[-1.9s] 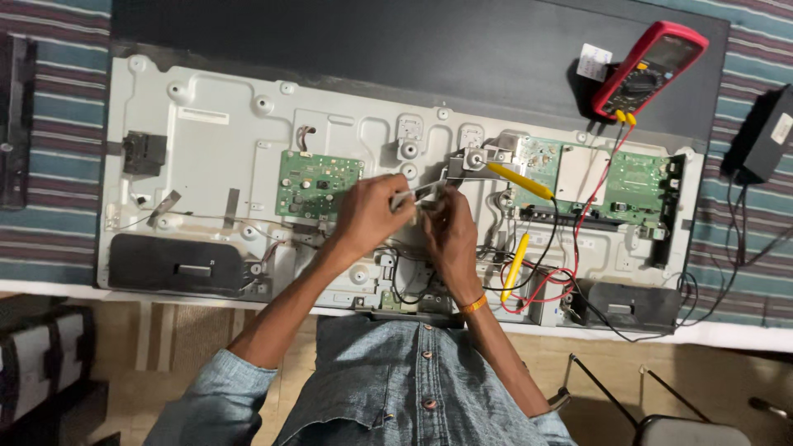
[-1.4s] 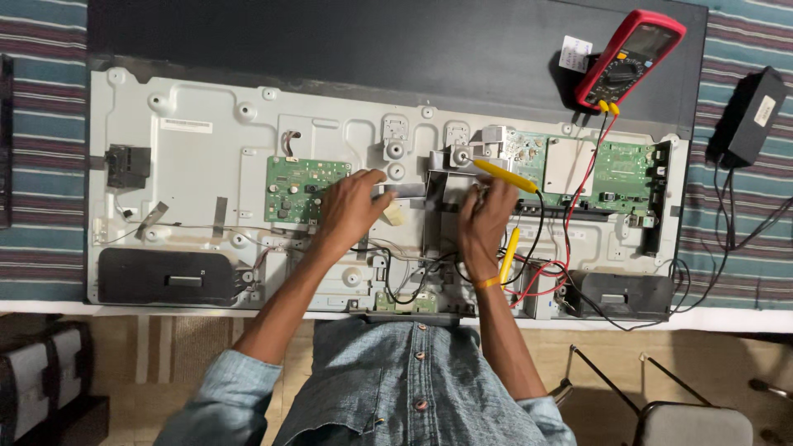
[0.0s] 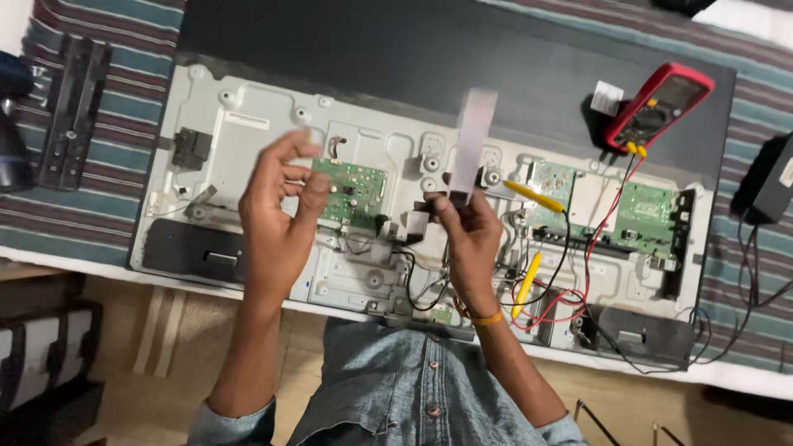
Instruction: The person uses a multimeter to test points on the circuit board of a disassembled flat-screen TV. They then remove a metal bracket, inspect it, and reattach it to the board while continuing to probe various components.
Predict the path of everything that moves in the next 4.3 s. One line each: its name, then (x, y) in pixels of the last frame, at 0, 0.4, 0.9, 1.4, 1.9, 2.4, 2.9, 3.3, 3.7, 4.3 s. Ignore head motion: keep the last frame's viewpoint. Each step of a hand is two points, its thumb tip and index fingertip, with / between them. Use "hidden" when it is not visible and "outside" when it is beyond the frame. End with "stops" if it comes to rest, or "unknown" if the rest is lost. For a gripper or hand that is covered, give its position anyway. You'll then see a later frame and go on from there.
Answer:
folded white and silver ribbon cable: (449, 203) (426, 225) (417, 239) (417, 236) (470, 196) (346, 189) (366, 102) (355, 102) (339, 136) (402, 194)
left hand: (335, 186)/(324, 155) (400, 173)/(394, 145) (407, 156)/(385, 107) (408, 155)/(400, 127) (384, 194)/(380, 176) (319, 156)/(379, 134) (360, 110)/(414, 69) (339, 55)/(383, 42) (344, 126)/(382, 97) (403, 169)/(439, 194)
right hand: (438, 205)/(437, 190) (417, 229)/(413, 215) (413, 246)/(402, 233) (410, 244)/(403, 232) (462, 193)/(464, 180) (470, 227)/(495, 169) (335, 229)/(340, 144) (353, 210)/(351, 151) (397, 235)/(403, 200) (393, 235)/(395, 237)

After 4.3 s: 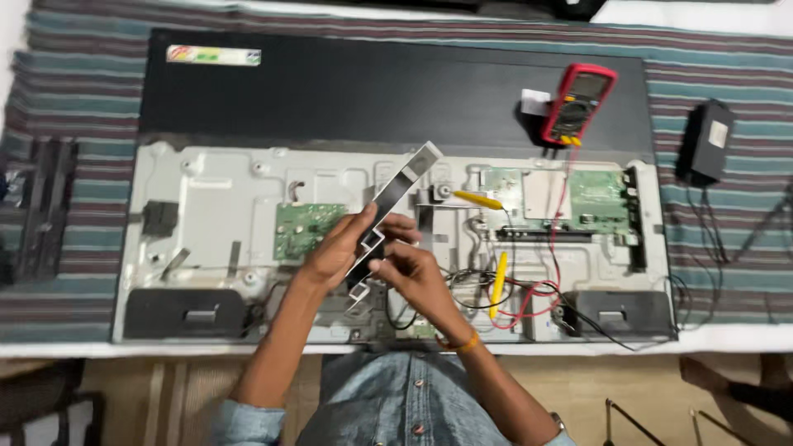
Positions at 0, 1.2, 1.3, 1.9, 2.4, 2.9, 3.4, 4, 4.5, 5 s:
folded white and silver ribbon cable: (375, 227) (376, 255) (378, 252) (388, 240) (399, 250) (417, 215) (414, 222) (399, 192) (425, 198) (420, 198)
left hand: (370, 204)/(407, 222) (377, 254)/(392, 252) (380, 252)/(395, 252) (377, 249)/(379, 250) (353, 279)/(353, 263) (364, 242)/(365, 236) (356, 253)/(357, 252) (359, 225)/(362, 223) (369, 220)/(374, 216) (370, 230)/(374, 229)
right hand: (374, 267)/(377, 269) (419, 259)/(419, 245) (422, 260)/(421, 246) (390, 263)/(391, 263) (402, 255)/(398, 258) (419, 217)/(413, 225) (410, 233)/(403, 238) (410, 200)/(403, 203) (415, 242)/(408, 242) (416, 240)/(410, 243)

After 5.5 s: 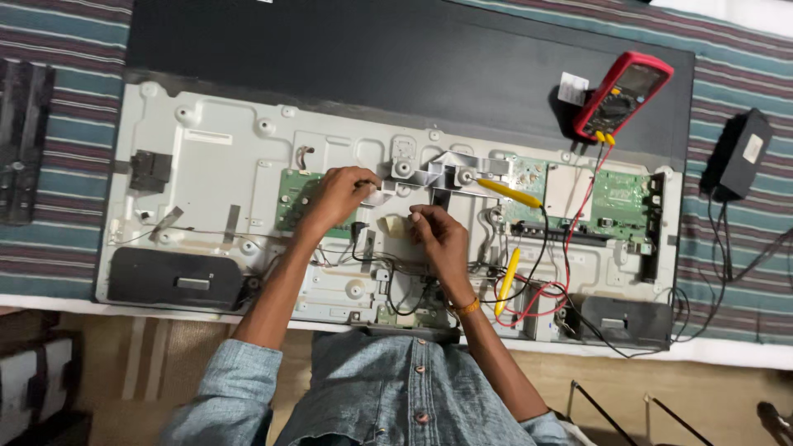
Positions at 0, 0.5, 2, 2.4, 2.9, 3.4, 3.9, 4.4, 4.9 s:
folded white and silver ribbon cable: (436, 171) (435, 172) (421, 166) (422, 164) (423, 164) (422, 163) (420, 163) (426, 160) (428, 168)
left hand: (373, 185)/(378, 179) (375, 187)/(379, 182) (349, 211)/(346, 182) (349, 210)/(347, 183) (349, 209)/(347, 183) (348, 208)/(347, 181) (348, 209)/(347, 182) (348, 195)/(347, 173) (484, 157)/(473, 146)
right hand: (415, 215)/(412, 210) (385, 199)/(399, 190) (369, 193)/(384, 198) (369, 191)/(384, 197) (368, 193)/(383, 200) (367, 192)/(383, 199) (365, 193)/(381, 201) (391, 206)/(394, 197) (575, 244)/(570, 238)

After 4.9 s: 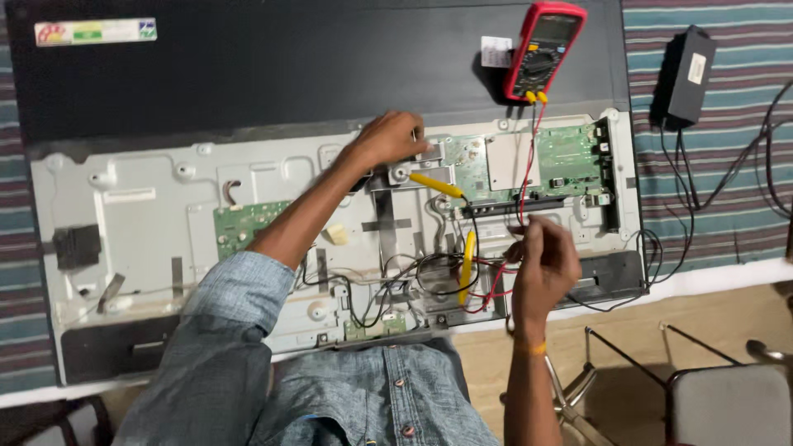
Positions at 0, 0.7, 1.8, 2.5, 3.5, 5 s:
folded white and silver ribbon cable: (378, 171) (366, 161) (366, 164) (363, 163) (356, 161) (370, 163)
right hand: (529, 227)/(524, 221) (502, 138)/(503, 134) (491, 139)/(492, 135) (491, 138)/(491, 135) stops

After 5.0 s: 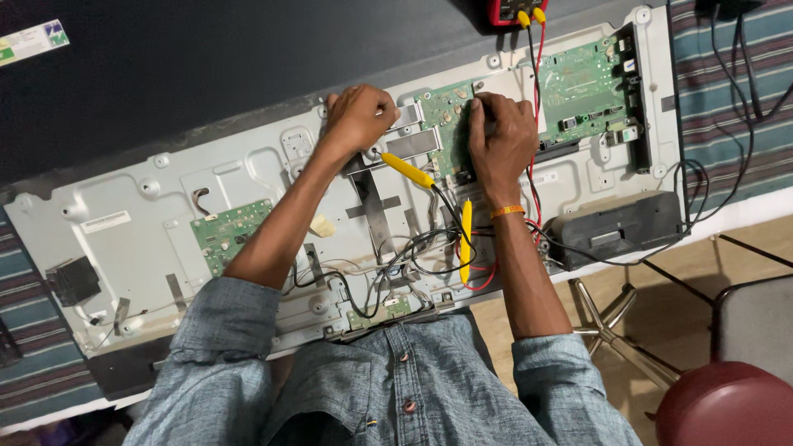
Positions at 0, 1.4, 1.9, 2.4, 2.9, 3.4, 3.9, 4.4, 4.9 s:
folded white and silver ribbon cable: (347, 149) (333, 162) stops
black power cable with plug: (342, 278) (342, 278) (342, 278) (342, 278) (354, 297) (297, 289) (293, 273) (295, 269) (296, 265)
left hand: (397, 114)/(387, 123) (376, 99)/(362, 83) (143, 298)/(144, 291) (277, 295)/(256, 282) (313, 296)/(307, 278) (222, 290)/(200, 269) (238, 271)/(230, 264) (237, 260)/(235, 253) (240, 264)/(234, 262)
right hand: (477, 100)/(479, 100) (502, 113)/(497, 105) (578, 242)/(574, 230) (578, 240)/(574, 226) (574, 235)/(572, 223) (572, 236)/(570, 223) (567, 238)/(565, 225) (558, 243)/(559, 231) (556, 242)/(558, 232)

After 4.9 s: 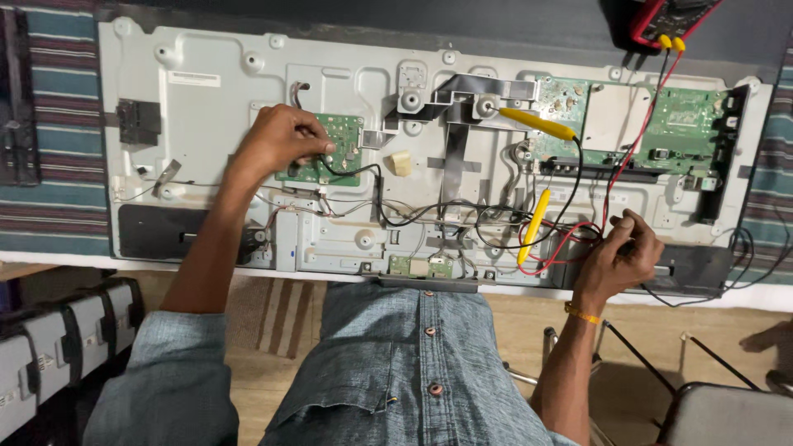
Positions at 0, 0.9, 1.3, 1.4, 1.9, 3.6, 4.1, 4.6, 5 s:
black power cable with plug: (377, 171) (385, 156) stops
left hand: (332, 147)/(324, 144) (229, 148)/(205, 139) (176, 128)/(117, 109) (171, 129)/(111, 107) (153, 148)/(128, 142) unknown
right hand: (629, 219)/(628, 215) (630, 221)/(628, 211) (629, 208)/(629, 204) (630, 211)/(631, 206) (624, 216)/(620, 210) (685, 146)/(690, 140) (685, 145)/(687, 138) (684, 146)/(687, 140) (678, 143)/(681, 138)

